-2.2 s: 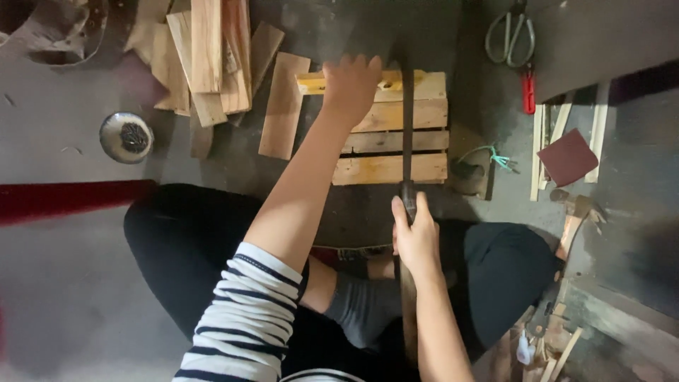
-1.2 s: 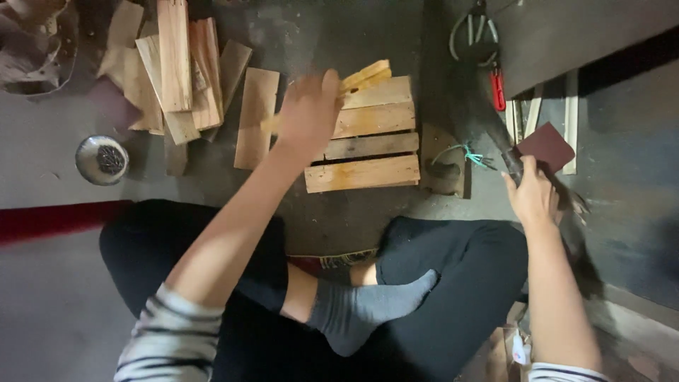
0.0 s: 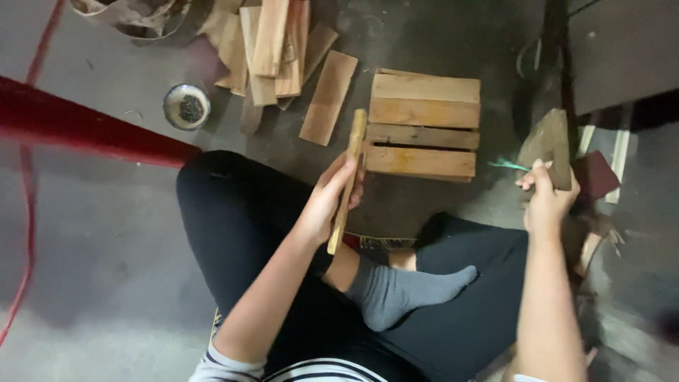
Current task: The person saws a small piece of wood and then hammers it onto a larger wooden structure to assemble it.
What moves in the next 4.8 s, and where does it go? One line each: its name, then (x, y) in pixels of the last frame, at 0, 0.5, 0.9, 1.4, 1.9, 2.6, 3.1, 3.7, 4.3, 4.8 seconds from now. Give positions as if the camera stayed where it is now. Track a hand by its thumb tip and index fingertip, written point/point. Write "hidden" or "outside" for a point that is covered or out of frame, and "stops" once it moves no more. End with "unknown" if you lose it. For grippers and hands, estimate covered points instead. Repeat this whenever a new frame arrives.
small yellow wood piece: (348, 180) (406, 92) (398, 95) (400, 90) stops
wooden-handled hand saw: (552, 119) (503, 198) (471, 183) (459, 179) (455, 185) (451, 185) (452, 177) (446, 174) stops
left hand: (348, 160)/(364, 161) (417, 103)/(431, 67) (418, 108)/(428, 71) (419, 101)/(421, 65) (417, 103)/(411, 74) stops
right hand: (539, 166)/(541, 169) (475, 274)/(469, 279) (453, 262)/(446, 268) (445, 254)/(440, 260) (441, 256)/(436, 263) (439, 254)/(433, 251) (439, 238)/(434, 246) (429, 233)/(427, 237) stops

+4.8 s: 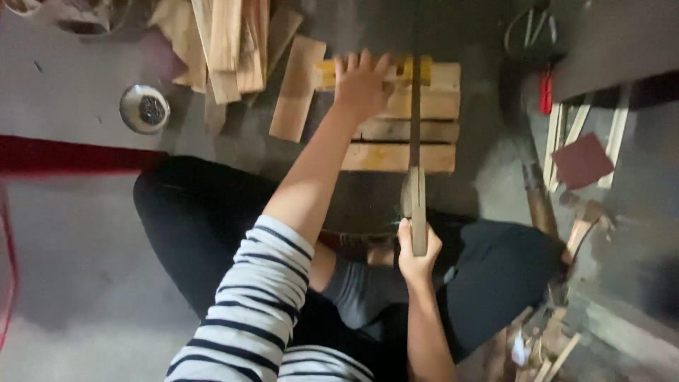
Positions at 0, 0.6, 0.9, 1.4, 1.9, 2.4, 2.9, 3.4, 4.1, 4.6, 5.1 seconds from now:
small yellow wood piece: (373, 72) (371, 70) (372, 69) (373, 71) (375, 76) (358, 113) (352, 164) (353, 180) (370, 109) (379, 72) (381, 69)
wooden-handled hand saw: (415, 167) (415, 171) (416, 174) (415, 167) (456, 201) (515, 157) (496, 160) (494, 162) (495, 159) (439, 173) (432, 177)
left hand: (388, 84)/(384, 54) (386, 83)/(384, 51) (388, 78)/(383, 51) (390, 83)/(384, 50) (389, 88)/(391, 60) (381, 101)/(373, 114) (370, 166)/(366, 166) (354, 180)/(346, 167) (373, 106)/(374, 93) (399, 75)/(395, 47) (400, 77)/(390, 50)
right hand: (405, 224)/(403, 228) (405, 232)/(404, 234) (406, 234)/(404, 237) (403, 226)/(404, 230) (439, 270)/(434, 283) (484, 215)/(480, 238) (473, 214)/(470, 237) (474, 214)/(469, 240) (468, 215)/(461, 239) (430, 238)/(427, 241) (425, 240)/(422, 242)

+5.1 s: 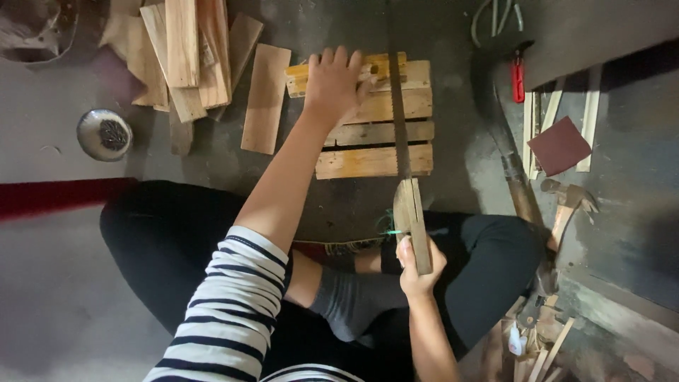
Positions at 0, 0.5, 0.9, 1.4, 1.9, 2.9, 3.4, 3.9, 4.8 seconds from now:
small yellow wood piece: (346, 73) (347, 75) (345, 73) (345, 71) (348, 75) (331, 131) (327, 172) (320, 185) (353, 258)
wooden-handled hand saw: (406, 178) (400, 174) (401, 183) (402, 177) (399, 171) (472, 111) (455, 117) (459, 116) (455, 125)
left hand: (366, 79)/(352, 53) (365, 78)/(355, 53) (363, 77)/(355, 51) (361, 78)/(354, 50) (364, 80)/(355, 56) (344, 141)/(326, 131) (325, 149)/(314, 146) (321, 164)/(322, 159) (372, 250)/(379, 236)
right hand: (406, 242)/(403, 244) (397, 235)/(397, 233) (400, 245)/(399, 246) (400, 238)/(399, 244) (394, 229)/(395, 233) (466, 167)/(476, 164) (450, 173)/(449, 159) (447, 172)/(454, 150) (387, 269)/(388, 202)

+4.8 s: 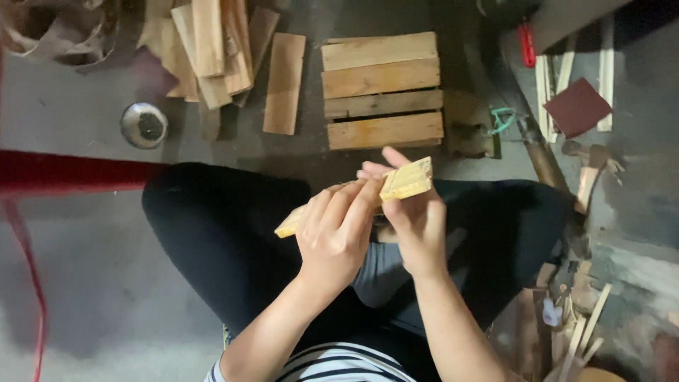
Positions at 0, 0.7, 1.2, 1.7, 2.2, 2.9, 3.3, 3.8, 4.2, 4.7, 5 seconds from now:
small yellow wood piece: (358, 198) (328, 70) (327, 67) (330, 65) (334, 68) (332, 69) (338, 59) (342, 51) stops
wooden-handled hand saw: (465, 95) (465, 95) (465, 95) (465, 95) (465, 95) (465, 95) (465, 95) (514, 89) (412, 137) (400, 129) (397, 130)
left hand: (376, 191)/(381, 176) (352, 62)/(351, 58) (345, 68)/(348, 49) (344, 62)/(344, 53) (347, 68)/(346, 52) (346, 67)/(343, 50) (353, 59)/(349, 43) (363, 45)/(354, 32) (361, 34)/(351, 29) (362, 36)/(350, 33) (362, 40)/(353, 20)
right hand: (389, 203)/(391, 152) (507, 132)/(516, 122) (525, 153)/(539, 133) (533, 143)/(539, 125) (514, 148)/(531, 123) (483, 133)/(485, 121) (438, 163)/(453, 134) (505, 172)/(510, 162) (423, 209)/(418, 204) (411, 188)/(404, 196) (408, 188)/(399, 194)

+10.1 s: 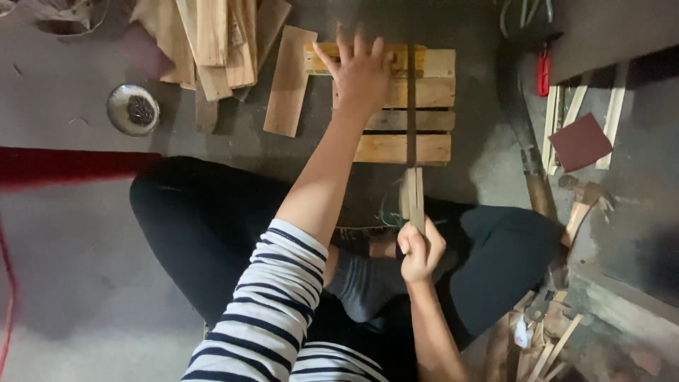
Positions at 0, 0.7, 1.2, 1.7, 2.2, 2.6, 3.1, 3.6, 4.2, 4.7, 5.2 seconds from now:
wooden-handled hand saw: (412, 167) (406, 148) (408, 167) (410, 168) (406, 143) (408, 162) (406, 152) (406, 132) (407, 139) (407, 143) (407, 129)
right hand: (413, 233)/(403, 232) (405, 211)/(399, 218) (406, 231)/(398, 238) (410, 231)/(404, 240) (405, 208)/(400, 219) (407, 224)/(400, 234) (406, 215)/(398, 226) (407, 194)/(401, 205) (405, 204)/(402, 215) (408, 207)/(400, 212) (405, 194)/(401, 205)

